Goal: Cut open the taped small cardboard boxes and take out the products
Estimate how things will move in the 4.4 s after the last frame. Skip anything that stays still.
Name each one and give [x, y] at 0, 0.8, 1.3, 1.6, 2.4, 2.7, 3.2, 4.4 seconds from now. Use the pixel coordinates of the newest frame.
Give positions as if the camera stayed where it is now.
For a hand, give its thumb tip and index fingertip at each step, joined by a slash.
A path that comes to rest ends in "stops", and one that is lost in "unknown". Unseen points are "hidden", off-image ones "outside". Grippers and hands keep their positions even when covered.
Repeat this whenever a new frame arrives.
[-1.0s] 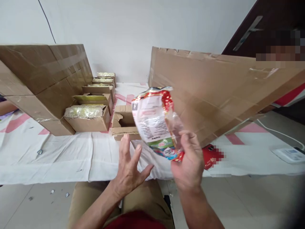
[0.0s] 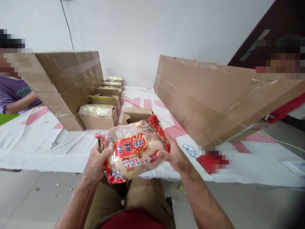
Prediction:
small cardboard box with yellow tape: [136, 118] [136, 118] [136, 118] [136, 118] [136, 118] [136, 118] [136, 118] [141, 123]
red and clear rice cracker bag: [133, 148] [131, 116] [136, 118] [133, 131] [94, 127] [94, 126] [101, 126] [98, 119]
left hand: [114, 144]/[114, 139] [107, 128]/[107, 117] [116, 129]/[113, 116] [115, 138]/[114, 129] [98, 137]/[90, 130] [102, 137]/[91, 130] [105, 133]/[92, 126] [140, 136]/[136, 123]
right hand: [153, 152]/[150, 135] [154, 122]/[151, 124] [166, 121]/[162, 100] [149, 136]/[147, 130] [104, 124]/[102, 119] [104, 128]/[100, 124] [122, 145]/[116, 144] [153, 120]/[152, 121]

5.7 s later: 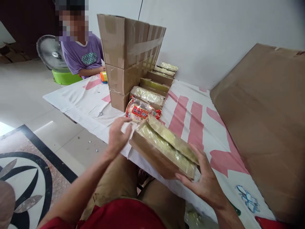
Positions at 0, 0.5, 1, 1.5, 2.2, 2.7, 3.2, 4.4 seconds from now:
small cardboard box with yellow tape: [164, 149] [136, 124] [136, 124] [136, 124] [136, 124] [136, 124] [136, 124] [142, 119]
green utility knife: [235, 209] [235, 209] [235, 209] [235, 209] [235, 209] [235, 209] [215, 185] [204, 172]
left hand: [129, 127]/[132, 124] [120, 146]/[123, 146] [117, 146]/[120, 145] [96, 155]/[93, 159] [114, 134]/[110, 127] [117, 134]/[112, 126] [141, 163]/[142, 158] [142, 130]/[132, 129]
right hand: [176, 165]/[188, 142] [146, 139]/[154, 116] [159, 147]/[163, 133] [168, 156]/[168, 147] [150, 151]/[155, 137] [143, 151]/[148, 138] [212, 191]/[209, 182] [164, 161]/[165, 152]

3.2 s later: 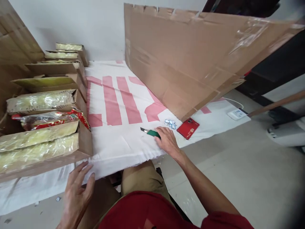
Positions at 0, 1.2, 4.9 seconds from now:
small cardboard box with yellow tape: [44, 148] [58, 131] [57, 108]
green utility knife: [153, 133] [147, 127] [147, 127]
left hand: [94, 172]/[95, 165] [74, 141]/[65, 147] unknown
right hand: [156, 136]/[153, 132] [120, 146]/[115, 138] unknown

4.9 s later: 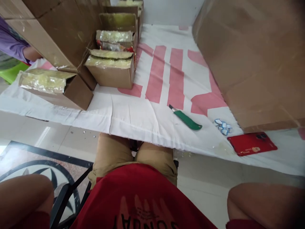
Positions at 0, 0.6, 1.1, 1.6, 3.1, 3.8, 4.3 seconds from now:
small cardboard box with yellow tape: [56, 88] [56, 88] [56, 88] [93, 100] [148, 111] stops
green utility knife: [185, 118] [185, 118] [185, 118] [185, 118] [204, 102] [150, 103] [214, 102]

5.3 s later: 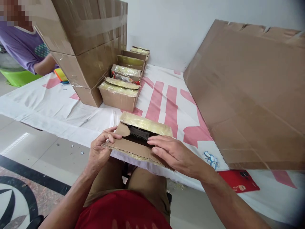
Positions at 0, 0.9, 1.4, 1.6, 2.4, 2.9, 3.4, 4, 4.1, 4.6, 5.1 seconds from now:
small cardboard box with yellow tape: [142, 141] [145, 137] [146, 133] [158, 114] stops
green and white milk carton: hidden hidden [139, 124] [159, 120] [178, 157] [142, 141] [138, 129] [101, 117] [105, 121] [118, 109] [117, 107]
left hand: [118, 140]/[112, 144] [117, 142]/[114, 144] [116, 140]/[116, 137] [121, 141]/[114, 128] [137, 133]/[132, 123] [135, 154]/[132, 143] [116, 131]/[113, 117] [85, 111]/[85, 115] [94, 117]/[91, 121] [110, 105]/[110, 107] [114, 118]/[113, 113]
right hand: [154, 147]/[147, 143] [138, 134]/[138, 133] [143, 130]/[148, 126] [162, 125]/[166, 124] [183, 157]/[174, 158] [144, 148]/[141, 141] [155, 130]/[152, 129] [112, 121]/[116, 119] [112, 123]/[115, 123] [120, 115]/[125, 111] [129, 140]/[128, 134]

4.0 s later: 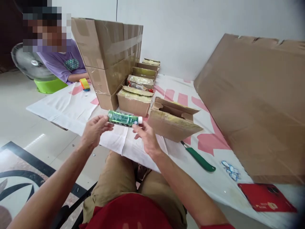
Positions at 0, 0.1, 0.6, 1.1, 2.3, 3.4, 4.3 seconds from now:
small cardboard box with yellow tape: [173, 121] [173, 121] [173, 121] [173, 121] [126, 121] [127, 117] [124, 117]
green and white milk carton: [124, 119] [124, 123] [132, 114] [133, 112] hidden hidden hidden
left hand: [111, 114]/[108, 118] [114, 120]/[111, 124] [125, 110]/[124, 112] [130, 122]/[128, 118] [110, 117]/[109, 116] [119, 122]/[111, 118] [118, 125]/[108, 119]
right hand: [134, 123]/[135, 122] [131, 125]/[132, 126] [134, 120]/[138, 116] [144, 143]/[142, 138] [140, 136]/[145, 125] [141, 133]/[145, 123] unknown

